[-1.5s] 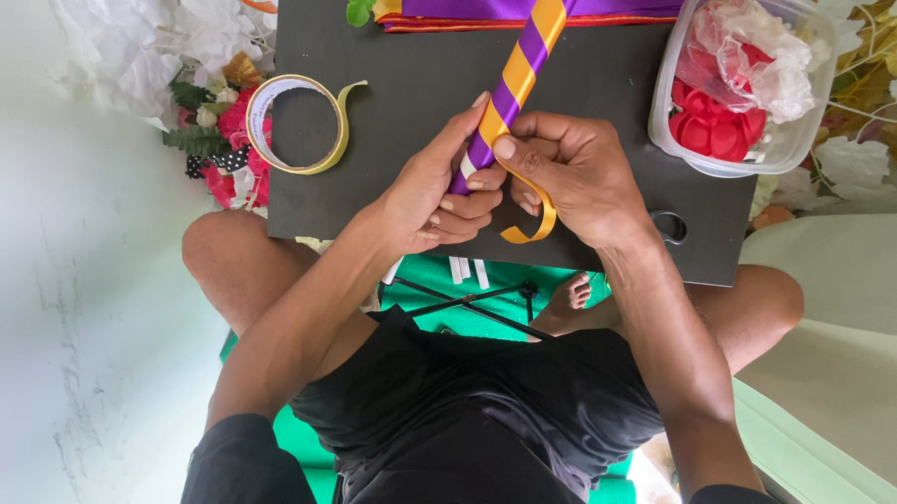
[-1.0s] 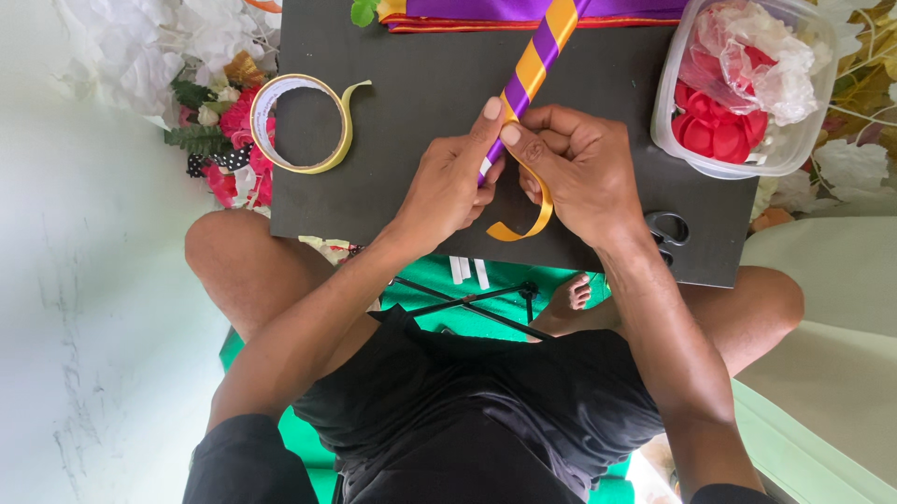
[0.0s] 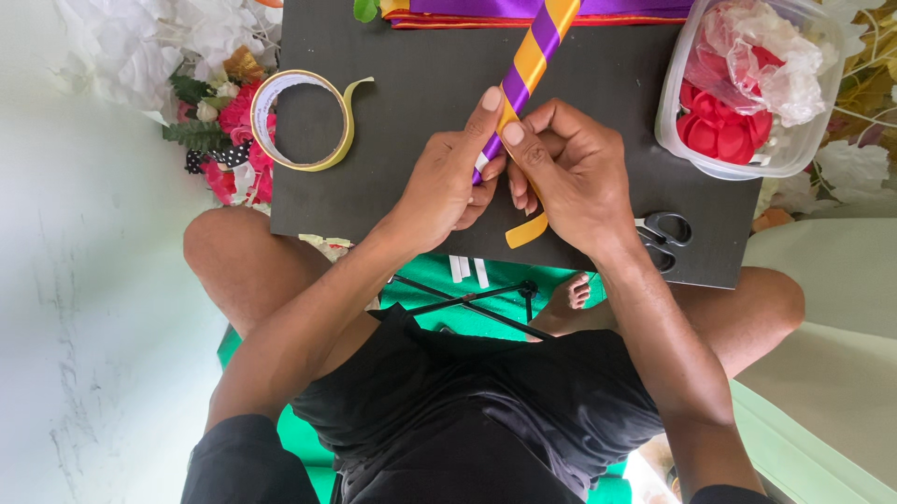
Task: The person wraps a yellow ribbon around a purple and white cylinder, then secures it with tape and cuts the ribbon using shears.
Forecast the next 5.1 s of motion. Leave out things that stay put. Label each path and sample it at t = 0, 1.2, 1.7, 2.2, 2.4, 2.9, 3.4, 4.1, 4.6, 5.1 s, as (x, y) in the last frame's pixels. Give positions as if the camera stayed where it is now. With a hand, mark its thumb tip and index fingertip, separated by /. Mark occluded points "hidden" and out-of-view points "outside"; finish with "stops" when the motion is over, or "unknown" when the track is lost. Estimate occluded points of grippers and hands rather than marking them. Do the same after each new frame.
purple and white cylinder: (521, 81) (515, 89) (535, 89) (522, 66) (515, 71) (515, 82) (520, 86) (507, 120) (450, 61) (446, 65)
yellow satin ribbon: (510, 118) (505, 119) (519, 122) (508, 115) (505, 115) (505, 119) (506, 123) (506, 140) (479, 97) (475, 94)
left hand: (495, 93)/(477, 175) (490, 89)/(476, 175) (505, 93)/(509, 185) (493, 93)/(472, 174) (489, 86)/(470, 170) (492, 88)/(474, 171) (491, 92)/(472, 177) (519, 170)/(511, 172) (471, 83)/(467, 94) (501, 120)/(494, 113)
right hand: (507, 130)/(516, 154) (506, 135)/(520, 146) (515, 133)/(512, 150) (510, 135)/(515, 160) (508, 133)/(515, 159) (507, 133)/(517, 159) (505, 137)/(498, 131) (505, 186)/(511, 202) (590, 103)/(607, 119) (520, 122)/(507, 104)

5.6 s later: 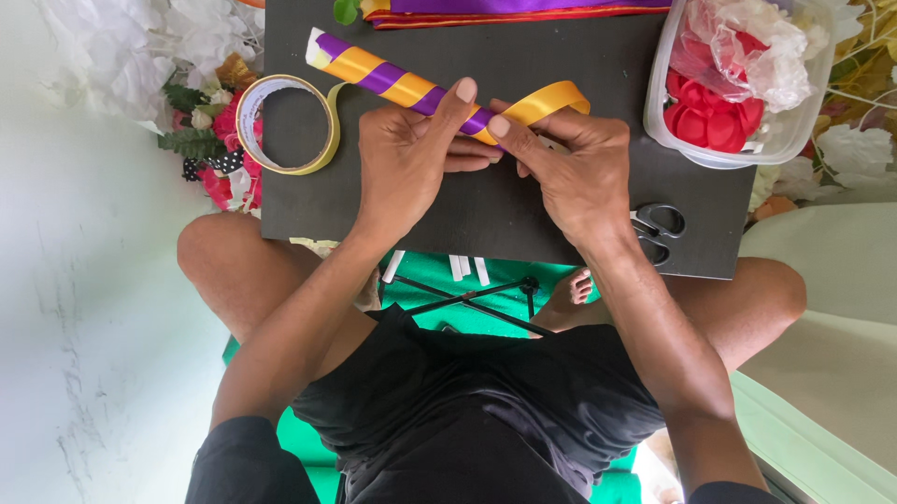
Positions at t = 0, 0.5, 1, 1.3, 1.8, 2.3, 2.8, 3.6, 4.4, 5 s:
left hand: (470, 91)/(483, 129) (472, 98)/(482, 118) (476, 95)/(483, 111) (478, 98)/(481, 111) (475, 97)/(482, 105) (474, 107)/(481, 103) (473, 89)/(485, 108) (479, 110)/(479, 113) (474, 110)/(477, 112) (478, 108)/(485, 112)
right hand: (496, 120)/(499, 139) (503, 111)/(494, 112) (500, 110)/(498, 131) (505, 109)/(501, 137) (506, 110)/(500, 107) (510, 107)/(500, 99) (510, 105)/(505, 97) (513, 103)/(512, 131) (513, 104)/(504, 119) (508, 104)/(508, 129)

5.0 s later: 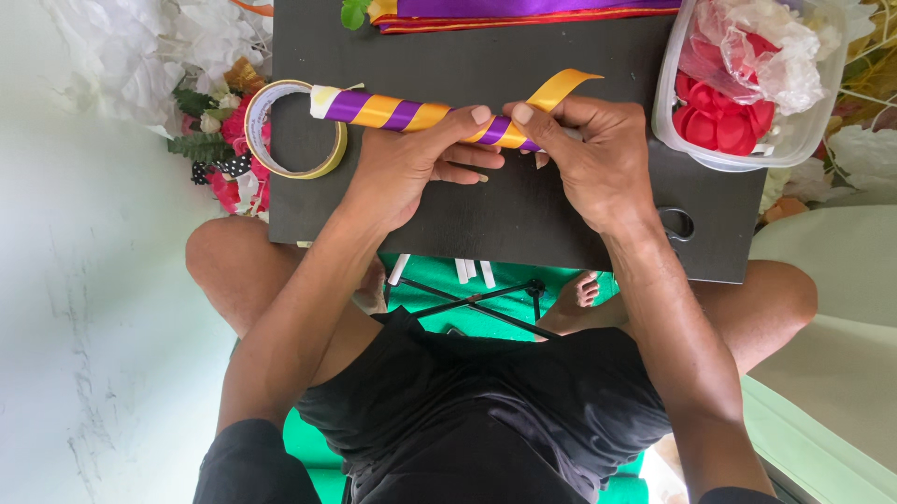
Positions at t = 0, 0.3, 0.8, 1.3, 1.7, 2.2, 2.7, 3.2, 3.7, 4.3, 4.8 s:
yellow satin ribbon: (469, 126) (472, 131) (477, 127) (471, 132) (473, 130) (467, 130) (477, 132) (465, 130) (476, 132) (446, 127) (448, 129)
right hand: (515, 108)/(515, 133) (521, 109)/(511, 121) (525, 106)/(516, 114) (521, 108)/(525, 141) (520, 106)/(522, 133) (518, 107)/(516, 133) (523, 107)/(519, 128) (522, 109)/(516, 121) (524, 103)/(524, 134) (527, 108)/(519, 118) (520, 109)/(522, 128)

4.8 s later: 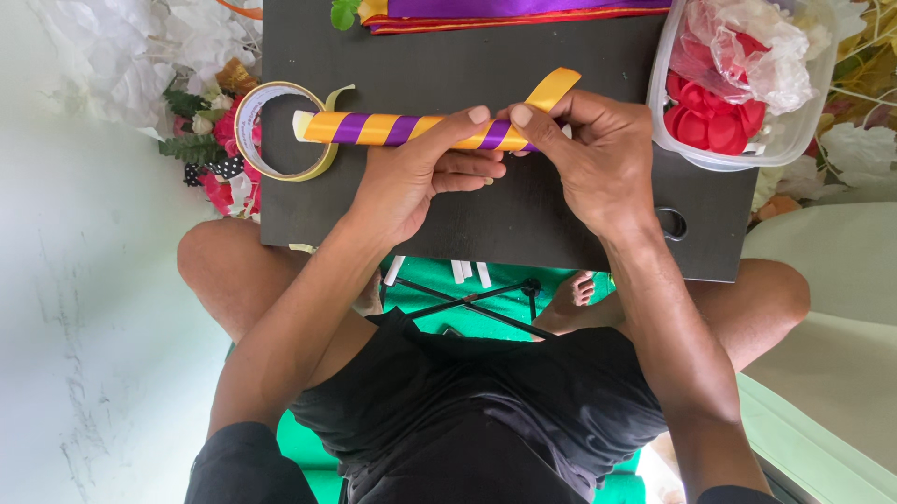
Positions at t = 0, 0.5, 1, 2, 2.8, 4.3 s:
purple and white cylinder: (432, 132) (428, 131) (421, 131) (416, 127) stops
right hand: (514, 110)/(516, 128) (520, 104)/(516, 126) (518, 104)/(510, 116) (516, 107)/(506, 112) (517, 109)/(504, 113) (518, 108)/(509, 102)

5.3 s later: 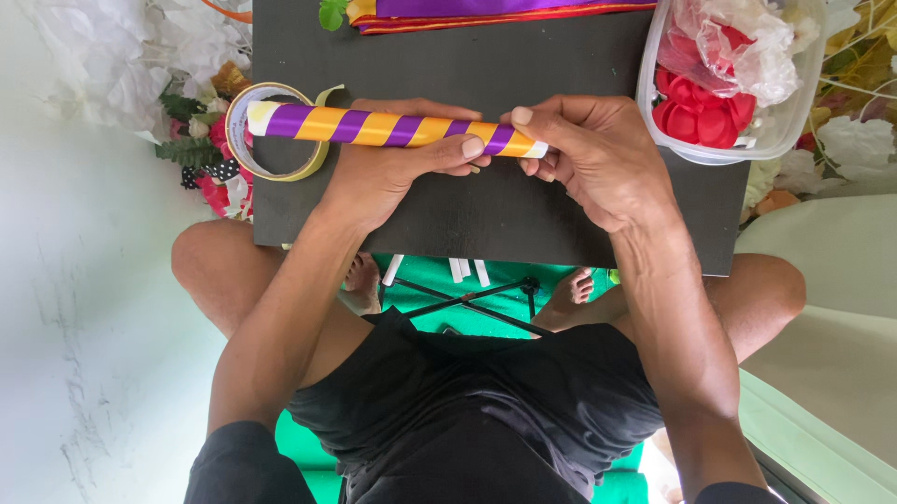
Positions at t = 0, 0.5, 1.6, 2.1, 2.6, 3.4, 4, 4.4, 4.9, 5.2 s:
purple and white cylinder: (398, 130) (396, 122) (407, 114) (387, 165) (378, 166) (274, 142) (288, 147) (310, 152) (364, 159) (368, 155)
yellow satin ribbon: (428, 132) (427, 123) (432, 116) (445, 155) (398, 168) (292, 135) (311, 140) (336, 146) (389, 157) (390, 154)
small piece of tape: (286, 246) (286, 246) (286, 246) (286, 246) (286, 246) hidden hidden (387, 248) (480, 130) (478, 132)
left hand: (477, 143)/(479, 118) (476, 129)/(479, 105) (520, 198)/(468, 214) (476, 162)/(461, 151) (468, 158)/(464, 149) (360, 106)/(353, 119) (374, 116)/(368, 128) (397, 131)/(389, 140) (457, 148)/(440, 158) (457, 144)/(440, 154)
right hand: (515, 114)/(505, 123) (516, 112)/(506, 110) (516, 110)/(516, 86) (484, 150)/(482, 119) (475, 148)/(471, 113) (359, 271)/(359, 262) (343, 248)/(345, 261) (405, 248)/(415, 250) (482, 130)/(492, 129) (479, 137)/(498, 135)

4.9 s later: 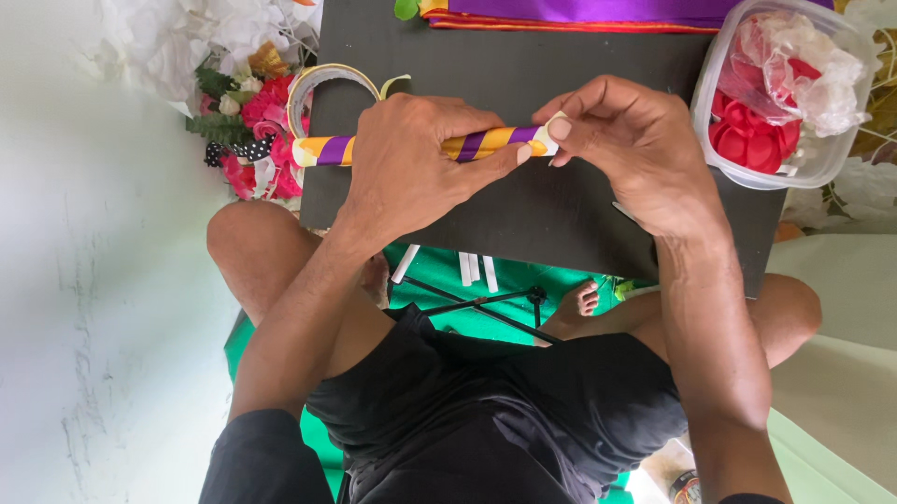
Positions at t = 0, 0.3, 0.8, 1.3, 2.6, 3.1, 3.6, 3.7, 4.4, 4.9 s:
purple and white cylinder: (426, 147) (430, 144) (430, 146) (428, 146) (436, 135) (443, 134) (445, 132) (446, 133) (450, 137) (485, 173)
yellow satin ribbon: (451, 147) (452, 144) (456, 148) (457, 146) (505, 131) (519, 130) (525, 129) (524, 128) (523, 131) (491, 171)
small piece of tape: (552, 129) (549, 131) (548, 135) (549, 130) (566, 119) (568, 129) (575, 128) (577, 125) (577, 120) (578, 133)
left hand: (524, 144)/(500, 153) (523, 141)/(501, 149) (528, 144)/(503, 154) (527, 140)/(503, 152) (544, 131)/(516, 116) (549, 135)/(521, 114) (554, 134)/(528, 111) (552, 134)/(526, 111) (553, 138)/(524, 115) (556, 171)/(547, 124)
right hand: (549, 129)/(558, 130) (543, 137)/(564, 136) (544, 142)/(561, 141) (542, 141)/(560, 135) (556, 127)/(559, 124) (571, 112)/(558, 127) (584, 105)/(569, 127) (596, 97)/(564, 130) (561, 133)/(563, 123) (583, 119)/(572, 140)

